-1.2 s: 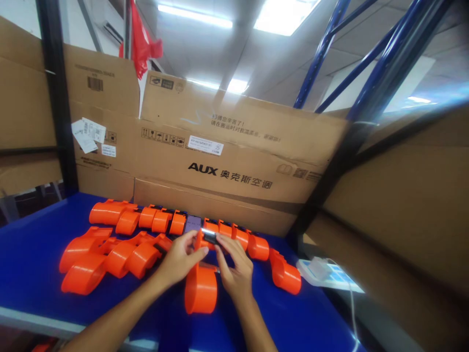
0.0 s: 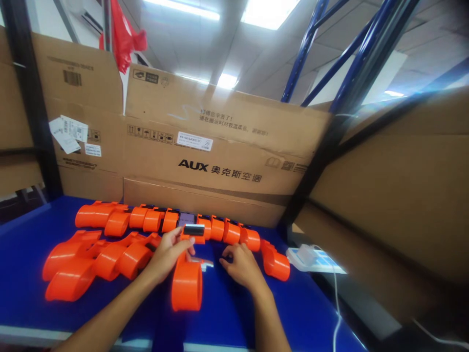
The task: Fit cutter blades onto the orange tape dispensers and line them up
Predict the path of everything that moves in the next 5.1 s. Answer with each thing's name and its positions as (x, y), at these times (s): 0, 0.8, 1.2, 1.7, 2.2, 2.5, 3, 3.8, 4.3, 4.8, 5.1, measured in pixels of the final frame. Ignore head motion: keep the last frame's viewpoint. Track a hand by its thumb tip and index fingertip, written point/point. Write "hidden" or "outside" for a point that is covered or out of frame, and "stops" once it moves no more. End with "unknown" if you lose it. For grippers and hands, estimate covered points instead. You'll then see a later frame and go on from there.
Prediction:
orange tape dispenser: (188, 277) (191, 280) (192, 278) (193, 278) (194, 278) (193, 278) (190, 281) (187, 273) (173, 251) (180, 258) (198, 260)
small blue side cap: hidden (216, 232) (214, 234) (209, 236) (209, 237) (209, 235) (207, 236) (196, 230) (166, 213) (180, 218) (185, 222)
left hand: (195, 238)/(194, 235) (199, 239)/(199, 232) (198, 238)/(197, 231) (198, 238)/(197, 232) (198, 238)/(197, 231) (198, 236)/(198, 232) (199, 239)/(198, 222) (191, 229)/(191, 219) (163, 213)/(177, 218) (176, 218)/(184, 219) (183, 224)/(188, 224)
right hand: (223, 256)/(224, 256) (215, 241)/(221, 226) (214, 243)/(213, 230) (210, 246)/(211, 242) (212, 247)/(210, 241) (212, 248)/(208, 240) (212, 228)/(201, 215) (208, 219)/(199, 217) (174, 291)/(177, 267) (203, 254)/(203, 249) (214, 227)/(214, 225)

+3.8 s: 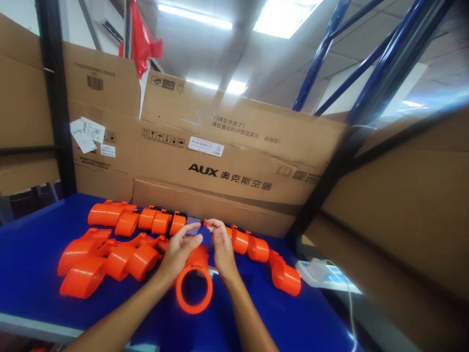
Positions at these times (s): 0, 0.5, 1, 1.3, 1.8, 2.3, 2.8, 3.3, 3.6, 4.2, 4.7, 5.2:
orange tape dispenser: (195, 280) (182, 256) (189, 264) (207, 267) (211, 268) (215, 266) (216, 251) (216, 252) (216, 252) (203, 239) (201, 239) (216, 257)
small blue side cap: (204, 236) (176, 217) (189, 223) (194, 226) (196, 231) (197, 232) (200, 239) (201, 241) (201, 243) hidden hidden hidden
blue plastic guard: hidden hidden hidden (226, 236) (219, 232) (214, 231) (219, 237) (219, 237) (221, 240) (211, 248) (209, 247) (211, 239)
left hand: (200, 235)/(199, 224) (173, 217)/(186, 223) (186, 222)/(192, 224) (193, 229)/(197, 229) (196, 233)/(199, 230) (196, 234)/(197, 225) (202, 242)/(195, 222) (203, 244)/(198, 222) (201, 245)/(197, 221) (200, 237)/(194, 222) (198, 237)/(191, 224) (191, 233)/(195, 222)
right hand: (217, 225)/(208, 222) (180, 297)/(184, 272) (209, 260)/(209, 255) (222, 234)/(221, 231) (219, 232)/(212, 229) (219, 241)/(216, 227) (220, 245)/(219, 230) (220, 246)/(218, 231) (219, 249)/(220, 226) (208, 256)/(211, 231) (207, 256)/(210, 231) (223, 245)/(218, 231)

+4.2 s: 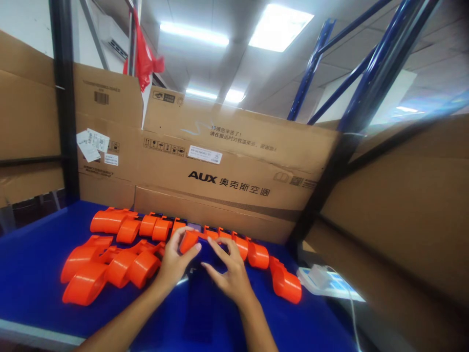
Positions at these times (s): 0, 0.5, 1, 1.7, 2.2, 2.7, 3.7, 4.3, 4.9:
orange tape dispenser: (201, 244) (199, 245) (213, 261) (206, 250) (266, 229) (277, 243) (274, 252) stops
orange tape dispenser: (286, 283) (286, 283) (286, 283) (286, 283) (286, 283) (286, 283) hidden (217, 265) (191, 254)
black blade cover: hidden hidden (196, 237) (178, 227) hidden hidden hidden hidden hidden
small blue side cap: hidden hidden hidden (193, 235) (248, 206) hidden hidden hidden hidden
left hand: (199, 243)/(194, 229) (198, 243)/(190, 231) (191, 239)/(194, 229) (184, 229)/(189, 232) (192, 237)/(192, 231) (193, 239)/(194, 233) (195, 240)/(197, 238) (203, 248)/(206, 239) (186, 234)/(190, 235)
right hand: (207, 262)/(210, 237) (206, 262)/(209, 238) (222, 252)/(217, 237) (208, 268)/(214, 240) (268, 233)/(267, 228) (274, 233)/(285, 242) unknown

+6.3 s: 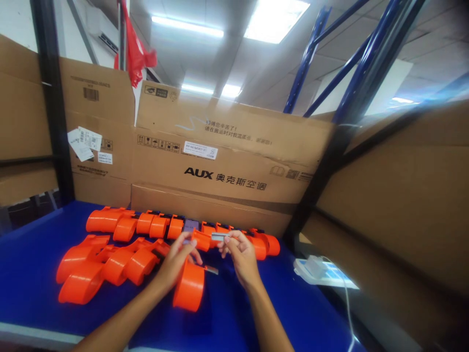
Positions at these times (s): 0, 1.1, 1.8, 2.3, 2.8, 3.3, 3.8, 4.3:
orange tape dispenser: (191, 280) (189, 272) (186, 273) (189, 274) (185, 272) (185, 272) (189, 274) (190, 277)
left hand: (196, 241)/(196, 237) (192, 234)/(192, 243) (191, 235)/(193, 246) (194, 237)/(196, 239) (192, 235)/(194, 248) (192, 235)/(194, 246) (193, 236)/(195, 242) (197, 239)/(200, 239)

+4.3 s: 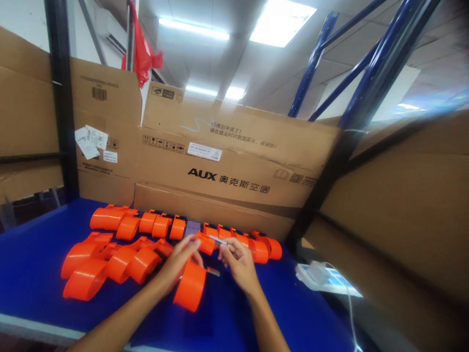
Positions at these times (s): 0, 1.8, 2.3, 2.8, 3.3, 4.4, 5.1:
orange tape dispenser: (192, 278) (171, 252) (174, 255) (178, 261) (182, 267) (196, 286) (194, 284)
silver cutter blade: (218, 241) (180, 215) (183, 217) (189, 220) (195, 223) (203, 236) (199, 235)
left hand: (200, 240)/(203, 240) (172, 221)/(175, 233) (175, 223)/(175, 234) unknown
right hand: (221, 244)/(222, 244) (185, 290)/(180, 283) (197, 272)/(191, 265) (194, 266)/(191, 263) (207, 247)/(205, 240) (213, 250)/(208, 245) (234, 257)/(234, 258)

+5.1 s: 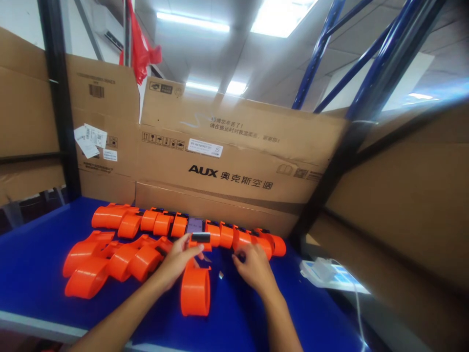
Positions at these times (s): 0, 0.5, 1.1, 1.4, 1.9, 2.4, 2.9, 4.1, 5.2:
orange tape dispenser: (196, 283) (196, 284) (196, 285) (196, 286) (196, 287) (194, 286) (195, 285) (198, 284) (194, 295)
small blue side cap: (241, 256) (234, 255) (224, 253) (221, 247) (224, 249) (221, 247) (216, 245) (212, 243) (205, 244)
right hand: (236, 255)/(237, 256) (233, 261)/(233, 265) (223, 245)/(224, 239) (219, 247)/(220, 240) (221, 248)/(220, 245) (222, 246)/(217, 245) (217, 249)/(213, 239) (215, 256)/(209, 238) (207, 240)/(213, 234)

